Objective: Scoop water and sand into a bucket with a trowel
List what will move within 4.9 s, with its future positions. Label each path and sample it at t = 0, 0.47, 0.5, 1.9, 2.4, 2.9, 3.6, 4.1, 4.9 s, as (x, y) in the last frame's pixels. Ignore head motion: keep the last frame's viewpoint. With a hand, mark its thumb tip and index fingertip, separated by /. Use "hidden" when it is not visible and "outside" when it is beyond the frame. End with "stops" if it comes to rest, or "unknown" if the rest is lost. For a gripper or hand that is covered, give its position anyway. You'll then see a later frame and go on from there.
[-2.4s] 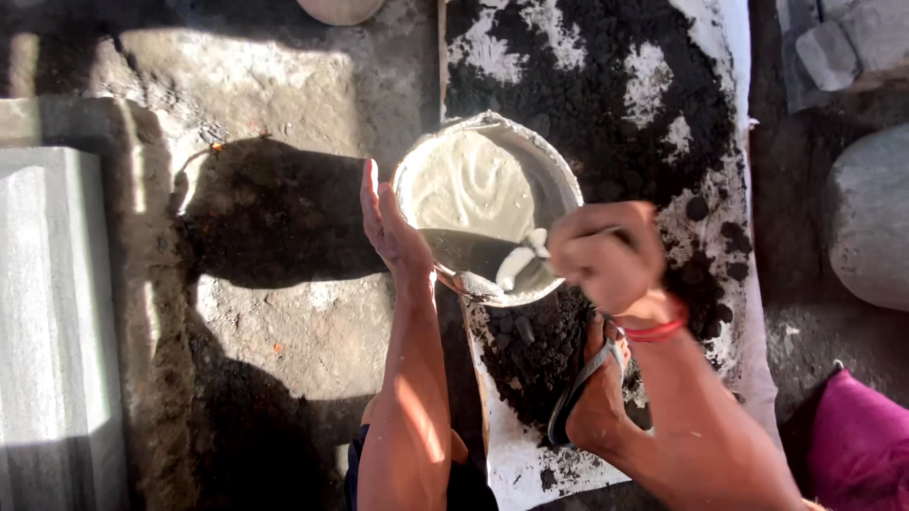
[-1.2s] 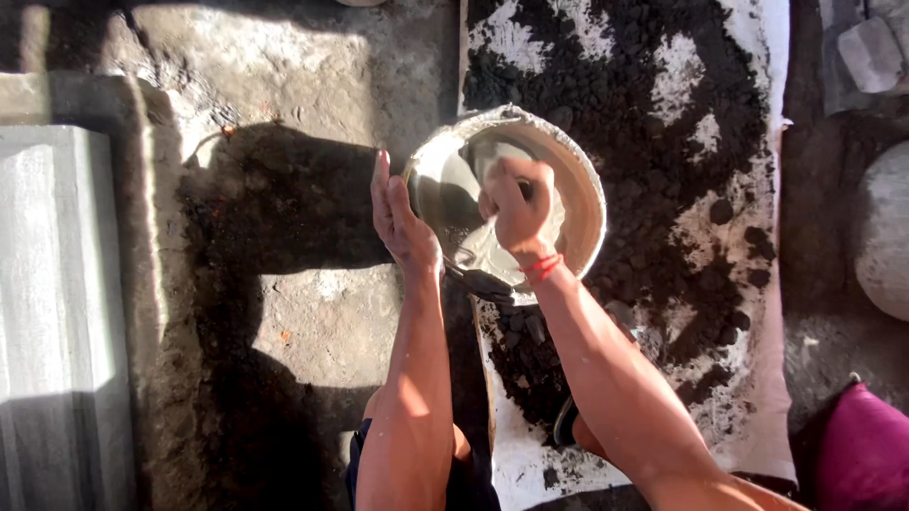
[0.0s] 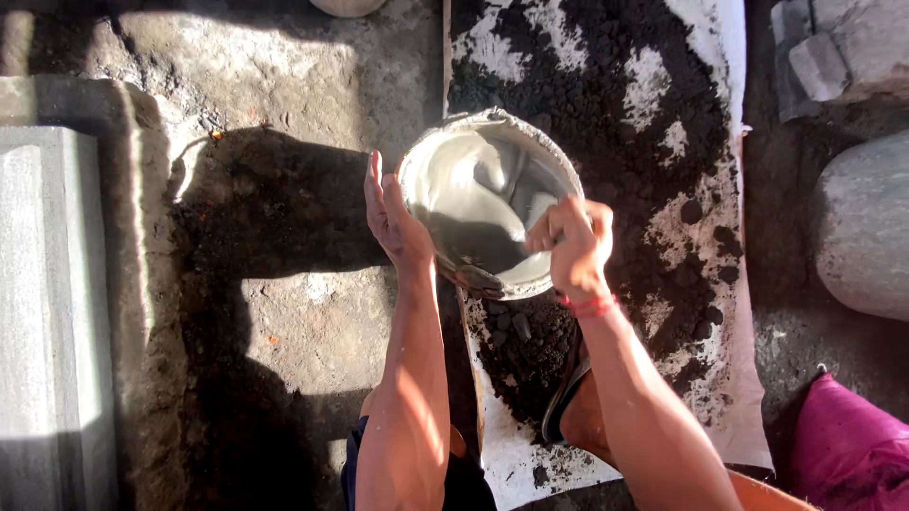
metal trowel with orange and black handle: (540, 221) (521, 116) (507, 120) (514, 233) (499, 121) (520, 235) (515, 184) (560, 188) (551, 229)
right hand: (561, 210)/(553, 241) (577, 173)/(574, 192) (552, 158)/(549, 178) (533, 229)/(526, 252) (537, 151)/(524, 186) (552, 233)/(551, 261) (538, 177)/(522, 184) (643, 248)/(640, 270) (644, 255)/(636, 278)

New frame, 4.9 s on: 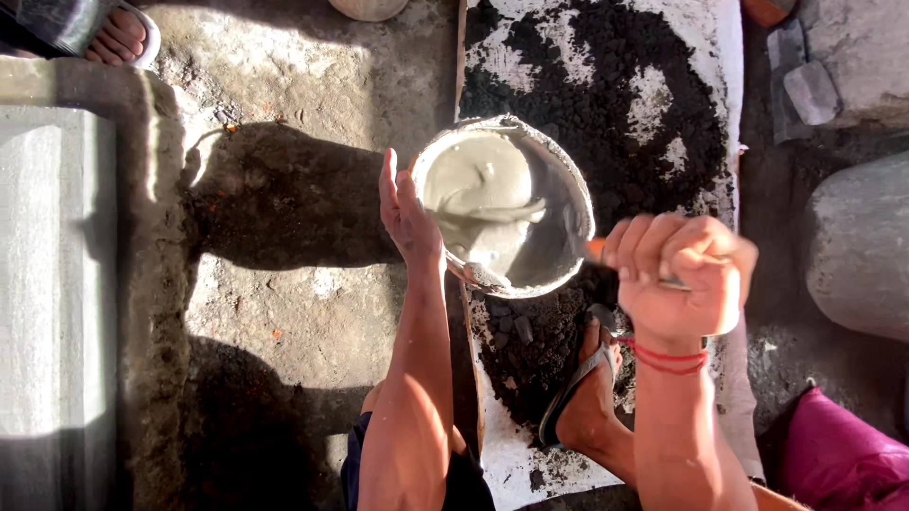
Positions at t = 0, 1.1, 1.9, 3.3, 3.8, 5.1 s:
metal trowel with orange and black handle: (571, 227) (540, 132) (601, 196) (529, 167) (580, 245) (511, 149)
right hand: (661, 254)/(652, 277) (590, 162)/(583, 191) (673, 235)/(674, 250) (542, 170)/(532, 196) (671, 275)/(659, 301) (527, 153)/(522, 175)

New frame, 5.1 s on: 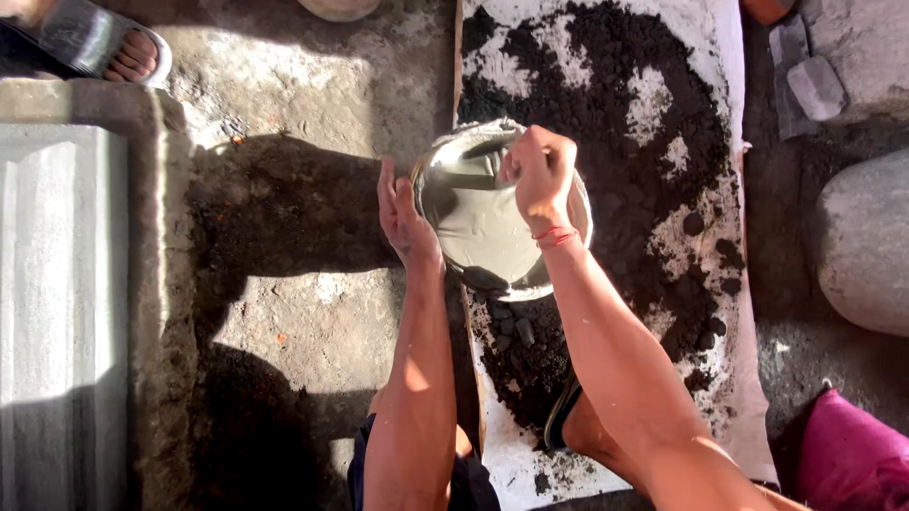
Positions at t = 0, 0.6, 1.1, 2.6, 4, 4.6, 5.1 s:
metal trowel with orange and black handle: (504, 148) (580, 226) (517, 179) (562, 163) (498, 187) (538, 264) (616, 230)
right hand: (520, 151)/(516, 173) (667, 272)/(656, 285) (537, 189)/(532, 219) (652, 196)/(620, 234) (503, 209)/(502, 234) (568, 283)/(565, 279) (629, 285)/(644, 274)

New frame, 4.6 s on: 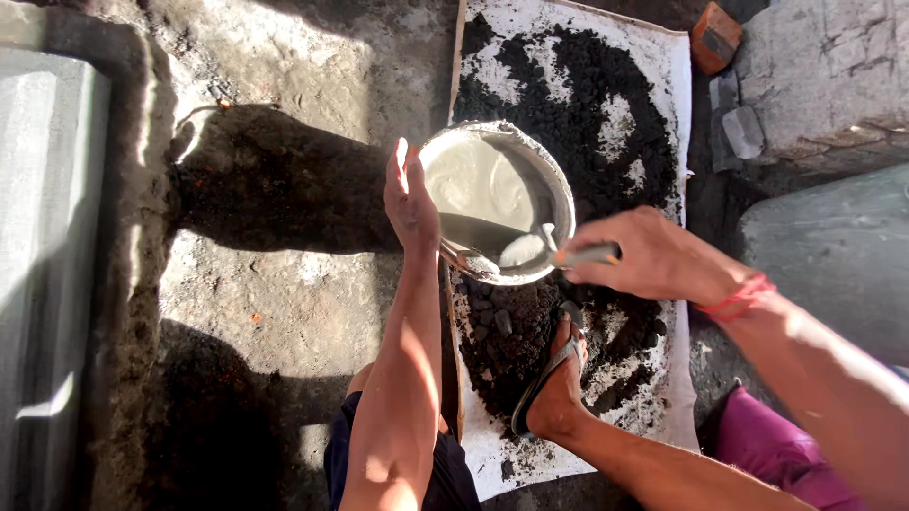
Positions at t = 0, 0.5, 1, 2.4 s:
white cement-crusted bucket: (493, 203) (493, 203) (493, 203) (521, 69)
metal trowel with orange and black handle: (547, 244) (586, 232) (556, 230) outside
left hand: (412, 158)/(400, 139) (414, 166)/(413, 144) (453, 158)/(452, 146) outside
right hand: (575, 261)/(568, 260) (595, 282)/(608, 274) (572, 290)/(575, 275) outside

